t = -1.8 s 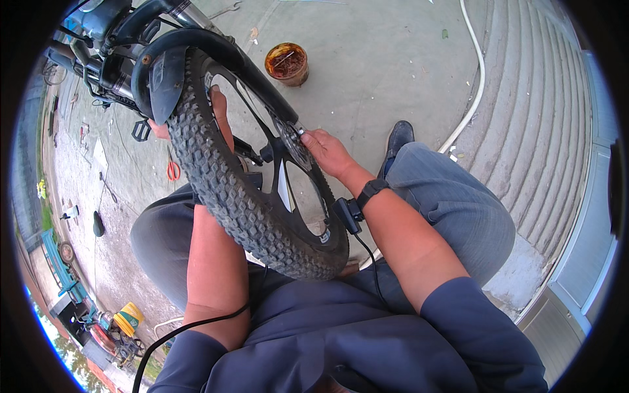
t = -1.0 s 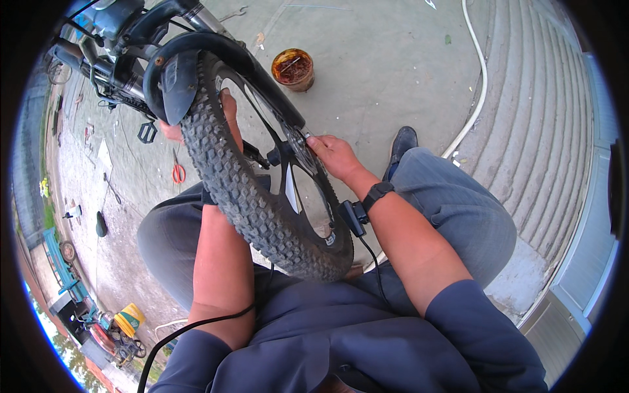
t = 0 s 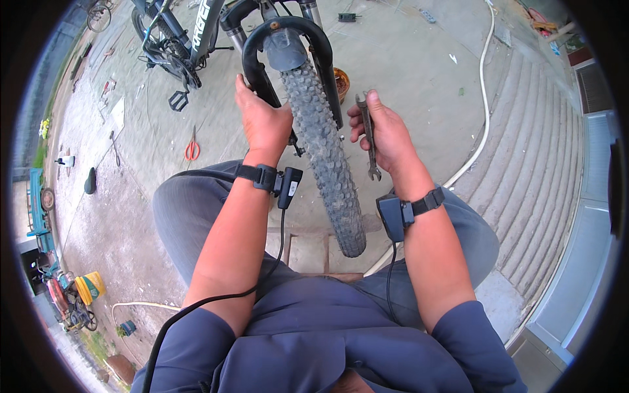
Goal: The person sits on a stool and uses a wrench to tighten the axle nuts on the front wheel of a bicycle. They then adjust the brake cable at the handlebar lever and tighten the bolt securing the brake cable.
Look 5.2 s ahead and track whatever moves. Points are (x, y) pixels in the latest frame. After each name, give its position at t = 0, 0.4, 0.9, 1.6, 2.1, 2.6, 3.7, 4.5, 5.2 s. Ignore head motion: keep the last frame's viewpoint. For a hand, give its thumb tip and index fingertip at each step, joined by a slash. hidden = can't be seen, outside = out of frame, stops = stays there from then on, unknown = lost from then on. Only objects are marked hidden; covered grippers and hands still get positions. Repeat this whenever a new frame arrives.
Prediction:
black and blue mountain bike: (260, 20) (247, 1) (247, 1) outside outside outside (264, 14) (269, 10) (273, 9)
small steel open-end wrench: (369, 138) (405, 143) (304, 181) (230, 132) (234, 139) (240, 144) (300, 172) (297, 177) (304, 181)
left hand: (288, 95)/(237, 75) (286, 128)/(269, 108) (316, 210)/(322, 196) (241, 153)/(255, 155) (245, 156)/(256, 154) (250, 161)/(262, 159) (302, 181)/(311, 186) (297, 174)/(310, 181) (312, 185)/(319, 190)
right hand: (373, 89)/(351, 115) (425, 89)/(388, 106) (310, 152)/(293, 136) (300, 68)/(310, 45) (306, 66)/(314, 45) (310, 50)/(316, 39) (331, 182)/(353, 111) (332, 190)/(348, 111) (332, 195)/(350, 112)

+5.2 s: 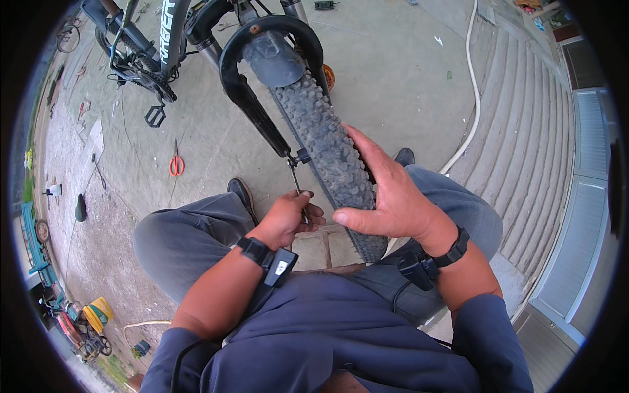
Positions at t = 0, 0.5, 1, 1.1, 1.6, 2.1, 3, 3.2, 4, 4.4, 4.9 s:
small steel open-end wrench: (298, 189) (290, 187) (291, 193) (291, 192) (289, 190) (294, 184) (283, 188) (284, 188) (293, 188) (292, 187) (286, 186)
left hand: (307, 193)/(314, 196) (297, 188)/(293, 190) (295, 188)/(299, 188) (295, 189)/(299, 189) (295, 184)/(300, 184) (302, 186)/(299, 182) (295, 182)/(298, 185) (293, 186)/(293, 187) (301, 180)/(302, 184) (300, 189)/(298, 184) (298, 177)/(302, 182)
right hand: (336, 221)/(345, 124) (336, 220)/(343, 124) (337, 215)/(344, 122) (337, 215)/(345, 122) (338, 215)/(344, 123) (336, 217)/(343, 121) (338, 213)/(343, 120) (339, 214)/(343, 121) (339, 206)/(344, 116) stops

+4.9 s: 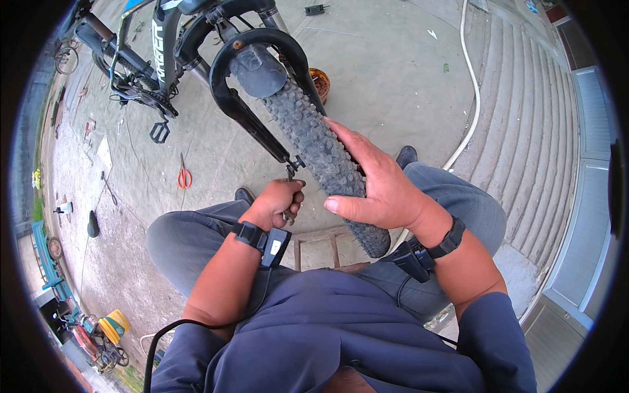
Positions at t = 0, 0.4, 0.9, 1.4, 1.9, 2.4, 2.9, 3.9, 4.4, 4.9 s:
black and blue mountain bike: (222, 24) (222, 25) (221, 24) (215, 19) (214, 13) (215, 8) (212, 3) (214, 0) (212, 0) outside
small steel open-end wrench: (289, 192) (284, 190) (298, 187) (295, 193) (291, 174) (278, 158) (275, 148) (220, 159) (194, 165) (194, 165)
left hand: (300, 183)/(304, 187) (295, 176)/(300, 180) (306, 185)/(305, 185) (301, 192)/(297, 192) (290, 188)/(284, 179) (271, 175)/(271, 167) (255, 160)/(259, 157) (151, 144)/(157, 143) unknown
right hand: (330, 206)/(329, 119) (331, 205)/(330, 119) (330, 200)/(330, 117) (334, 197)/(339, 120) (329, 180)/(349, 130) (332, 167)/(361, 142) (339, 163)/(368, 146) (338, 159)/(363, 137) (334, 160)/(360, 137) (332, 165)/(359, 139)

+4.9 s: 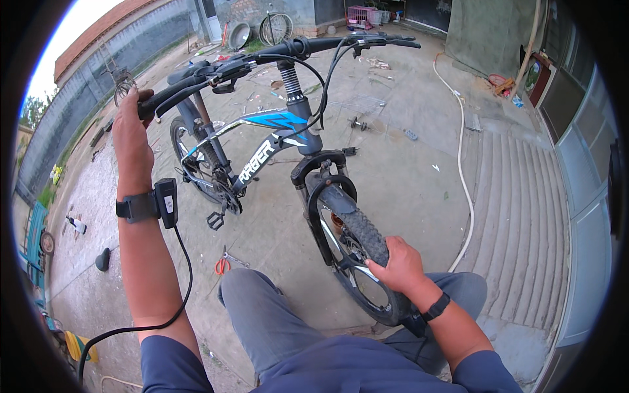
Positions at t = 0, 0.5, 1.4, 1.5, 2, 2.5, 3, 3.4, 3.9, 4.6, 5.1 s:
black and blue mountain bike: (310, 142) (309, 140) (296, 150) (299, 155) (292, 143) (290, 131) (286, 146) (283, 153) (273, 154) (238, 164) (232, 170)
black brake cable: hidden hidden (268, 35) (268, 35) (268, 35) (268, 35) (311, 39) (367, 32) hidden hidden (264, 52)
left hand: (129, 92)/(148, 90) (127, 99)/(148, 92) (98, 136)/(114, 134) (100, 139)/(114, 138) (140, 144)/(141, 141) (141, 141)/(141, 143) (132, 142)/(134, 144) (128, 143)/(129, 147) (124, 142)/(127, 146) (108, 149)/(111, 155) (107, 153)/(110, 153)
right hand: (369, 262)/(386, 247) (369, 265)/(385, 250) (380, 298)/(392, 280) (381, 296)/(390, 283) (387, 271)/(392, 262) (309, 110)/(298, 117) (304, 102)/(297, 112) (343, 112)/(334, 117) (352, 122)/(341, 126) (289, 118)/(287, 119) (300, 156)/(292, 156)

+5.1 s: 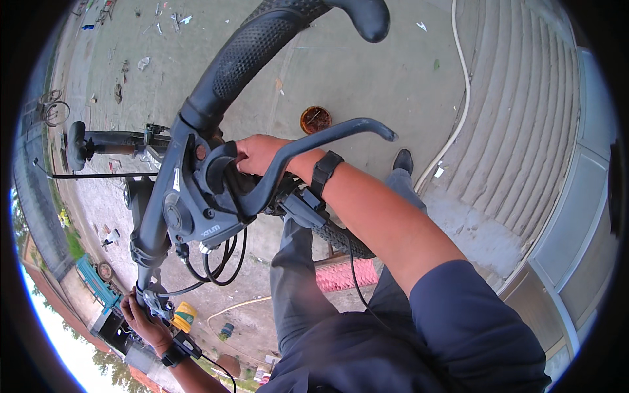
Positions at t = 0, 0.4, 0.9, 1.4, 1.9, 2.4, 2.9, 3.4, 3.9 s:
black and blue mountain bike: (187, 182) (201, 189) (207, 192) (200, 191) (200, 186) (203, 184) (202, 184) (190, 184) (195, 192)
black brake cable: (108, 176) (215, 170) (275, 151) (281, 147) (286, 143) (280, 132) (346, 100) (352, 109) (337, 98)
left hand: (138, 302)/(134, 294) (129, 302)/(128, 293) (129, 302)/(128, 295) (127, 302)/(127, 295) (127, 299)/(125, 292) (123, 299)/(125, 291) (127, 302)/(124, 291) (127, 301)/(127, 294) (136, 305)/(127, 293)
right hand: (235, 169)/(227, 162) (241, 168)/(234, 165) (303, 134)/(299, 131) (268, 161)/(263, 155) (318, 126)/(319, 123) (315, 107)/(311, 108) (235, 160)/(223, 159) (242, 148)/(237, 151) (227, 154)/(225, 149)

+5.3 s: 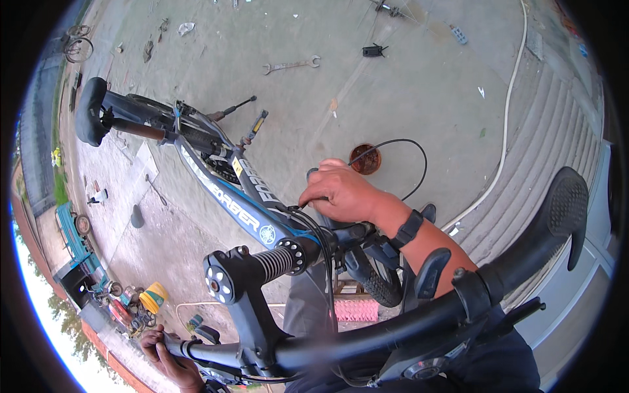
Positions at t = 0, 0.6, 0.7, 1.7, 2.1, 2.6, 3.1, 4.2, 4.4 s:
black and blue mountain bike: (300, 248) (300, 245) (301, 243) (288, 201) (263, 169) (297, 173) (304, 222) (310, 246) (310, 245)
black brake cable: (403, 140) (435, 155) (437, 157) (377, 238) (322, 297) (385, 272) (397, 262) (404, 270) (399, 278)
left hand: (157, 345)/(157, 335) (157, 344)/(156, 335) (157, 343)/(156, 334) (156, 333)/(135, 329) (142, 326)/(118, 321) (107, 302)/(98, 285) (120, 316)/(115, 294) (124, 320)/(122, 300) (123, 322)/(121, 300)
right hand: (313, 206)/(305, 204) (355, 192)/(356, 185) (358, 190)/(358, 183) (357, 293)/(348, 291) (346, 289)/(344, 287) (342, 288)/(334, 273) (385, 253)/(384, 243) (398, 254)/(397, 247) (368, 274)/(367, 264)

